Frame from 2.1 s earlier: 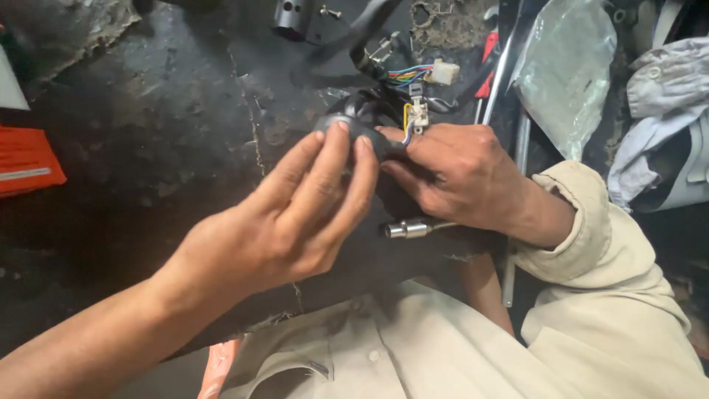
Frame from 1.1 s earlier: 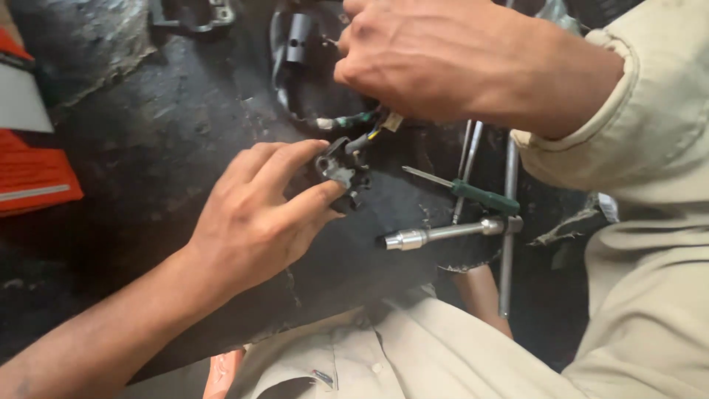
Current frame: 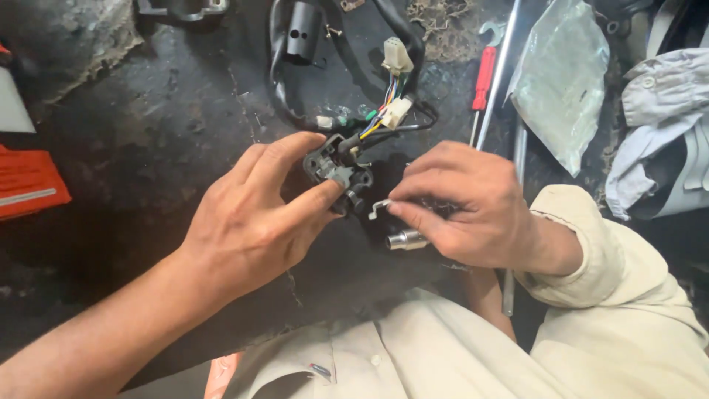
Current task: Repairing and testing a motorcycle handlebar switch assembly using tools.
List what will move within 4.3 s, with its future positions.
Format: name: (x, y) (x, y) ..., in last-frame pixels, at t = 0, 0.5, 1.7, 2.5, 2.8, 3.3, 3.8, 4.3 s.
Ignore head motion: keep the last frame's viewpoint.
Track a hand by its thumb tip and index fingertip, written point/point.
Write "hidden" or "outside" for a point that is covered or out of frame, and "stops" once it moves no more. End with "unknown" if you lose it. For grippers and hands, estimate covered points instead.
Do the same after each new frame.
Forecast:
small bent metal clip: (379, 207) (361, 172) (352, 153) (355, 159) (357, 162) (354, 154) (351, 150) (351, 158)
left hand: (329, 215)/(333, 182) (324, 212)/(331, 185) (329, 205)/(333, 184) (315, 205)/(334, 188) (324, 204)/(344, 173) (315, 207)/(344, 165) (315, 209)/(338, 157) (310, 208)/(333, 157)
right hand: (395, 210)/(400, 197) (378, 175)/(375, 164) (363, 156)/(368, 157) (368, 157)/(373, 157) (367, 164)/(372, 160) (372, 164)/(379, 160) (364, 154)/(367, 161) (371, 166)/(373, 154)

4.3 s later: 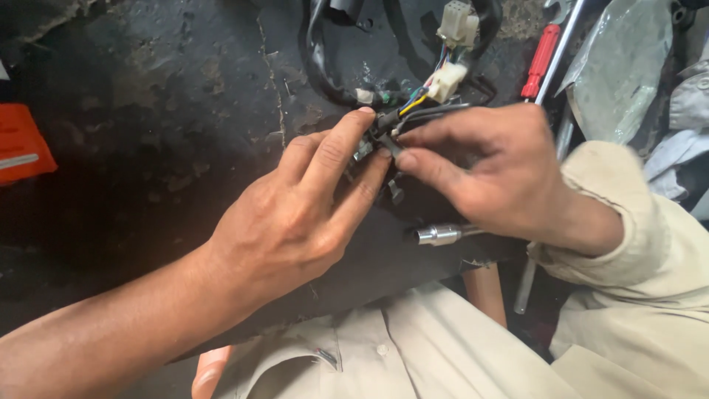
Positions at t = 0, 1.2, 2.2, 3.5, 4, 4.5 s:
black handlebar switch housing with wiring harness: (372, 153) (356, 146) (364, 156) (372, 170) (372, 166) (366, 158)
small bent metal clip: (389, 145) hidden (382, 138) (375, 149) (378, 154) (367, 150)
left hand: (337, 198)/(370, 143) (362, 183)/(358, 168) (375, 221)/(368, 177) (368, 207)/(365, 149) (352, 199)/(359, 156) (345, 187)/(353, 153)
right hand: (410, 156)/(413, 141) (396, 207)/(407, 190) (399, 146)/(400, 131) (389, 151)/(391, 133) (397, 150)/(392, 140) (420, 152)/(381, 140)

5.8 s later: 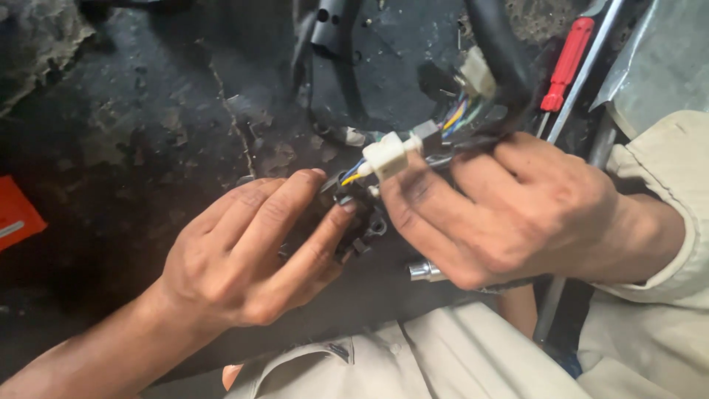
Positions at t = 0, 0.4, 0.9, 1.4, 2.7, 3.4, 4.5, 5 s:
black handlebar switch housing with wiring harness: (351, 213) (345, 208) (333, 204) (339, 209) (344, 211) (328, 199) stops
left hand: (330, 235)/(339, 193) (326, 228)/(333, 197) (327, 227)/(335, 191) (321, 237)/(328, 194) (305, 237)/(318, 199) (291, 239)/(302, 195) (304, 238)/(327, 202) (301, 243)/(324, 201)
right hand: (419, 174)/(403, 156) (402, 186)/(386, 161) (393, 193)/(372, 180) (417, 226)/(375, 202) (372, 241)/(355, 190) (362, 183)/(332, 180) (357, 181)/(374, 164) (645, 152)/(613, 152)

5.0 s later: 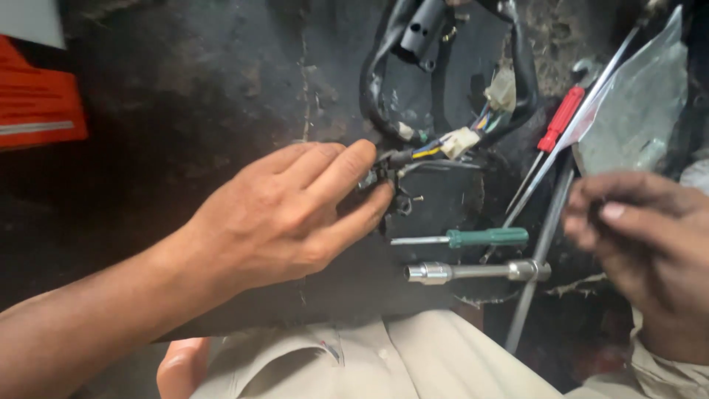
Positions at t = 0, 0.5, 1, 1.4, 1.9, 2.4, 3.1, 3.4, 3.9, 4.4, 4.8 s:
black handlebar switch housing with wiring harness: (383, 185) (386, 186) (379, 191) (387, 190) (385, 199) (389, 198) (386, 192) (387, 189) (371, 198) (374, 192) (378, 194)
left hand: (342, 218)/(380, 183) (348, 218)/(380, 183) (351, 221)/(380, 193) (350, 224)/(388, 191) (356, 232)/(385, 200) (352, 229)/(383, 198) (352, 229)/(369, 201) (349, 227)/(360, 203) (338, 233)/(346, 213) (347, 215)/(353, 207) (343, 224)/(357, 203)
right hand: (614, 208)/(591, 205) (440, 221)/(403, 177) (440, 220)/(396, 183) (450, 205)/(406, 196) (439, 185)/(399, 198) (576, 237)/(521, 222) (415, 203)/(418, 196) (418, 198)/(437, 170) (407, 192)/(432, 180) (413, 201)/(447, 174) (474, 261)/(474, 228)

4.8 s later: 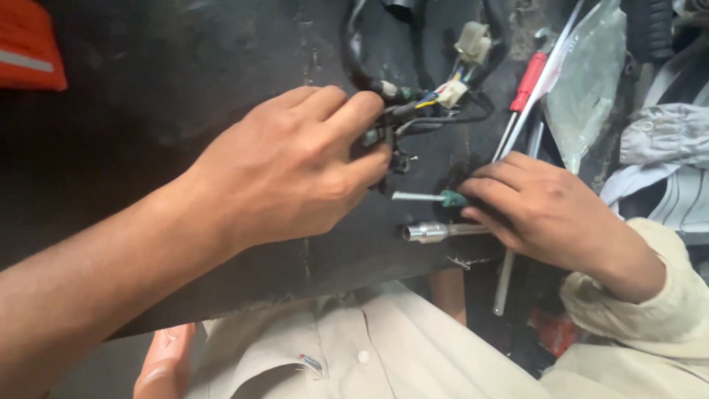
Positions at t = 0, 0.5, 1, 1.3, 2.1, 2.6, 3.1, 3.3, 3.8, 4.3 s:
black handlebar switch housing with wiring harness: (387, 143) (379, 146) (382, 141) (382, 142) (385, 145) (383, 146) (373, 162) stops
green-handled screwdriver: (452, 198) (493, 175) (486, 164) (478, 166) (474, 163) (464, 172) (436, 169) (455, 175) (467, 180) (448, 182)
left hand: (352, 176)/(366, 153) (348, 183)/(367, 157) (347, 180)/(362, 156) (347, 180)/(366, 153) (344, 181)/(367, 154) (342, 194)/(371, 159) (348, 194)/(387, 110) (342, 204)/(376, 110) (347, 202)/(377, 107) (349, 203)/(369, 123)
right hand: (469, 218)/(467, 186) (551, 198)/(519, 166) (563, 199)/(493, 165) (565, 197)/(487, 176) (531, 188)/(485, 148) (498, 199)/(509, 142) (488, 197)/(483, 152) (497, 203)/(492, 154) (516, 196)/(470, 178) (489, 206)/(478, 157)

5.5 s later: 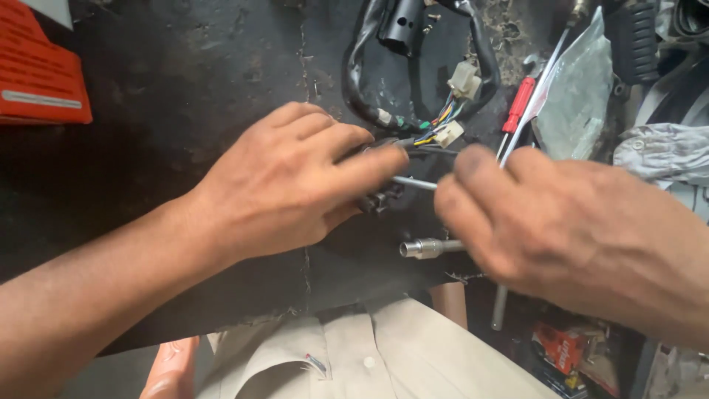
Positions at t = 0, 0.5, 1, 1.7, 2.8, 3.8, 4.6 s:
green-handled screwdriver: (430, 186) (433, 189) (434, 185) (440, 176) hidden hidden hidden
curved black metal plate with holes: (401, 24) (401, 24) (401, 24) (401, 24) (401, 24) (422, 50) (437, 136)
left hand: (353, 206)/(394, 156) (359, 206)/(382, 168) (364, 209)/(385, 170) (360, 217)/(373, 176) (346, 199)/(394, 133) (356, 209)/(386, 147) (356, 206)/(379, 140)
right hand: (480, 225)/(467, 175) (486, 229)/(495, 187) (502, 210)/(490, 166) (510, 212)/(444, 162) (528, 100)/(540, 93) (430, 94)/(481, 55) (490, 139)/(461, 128)

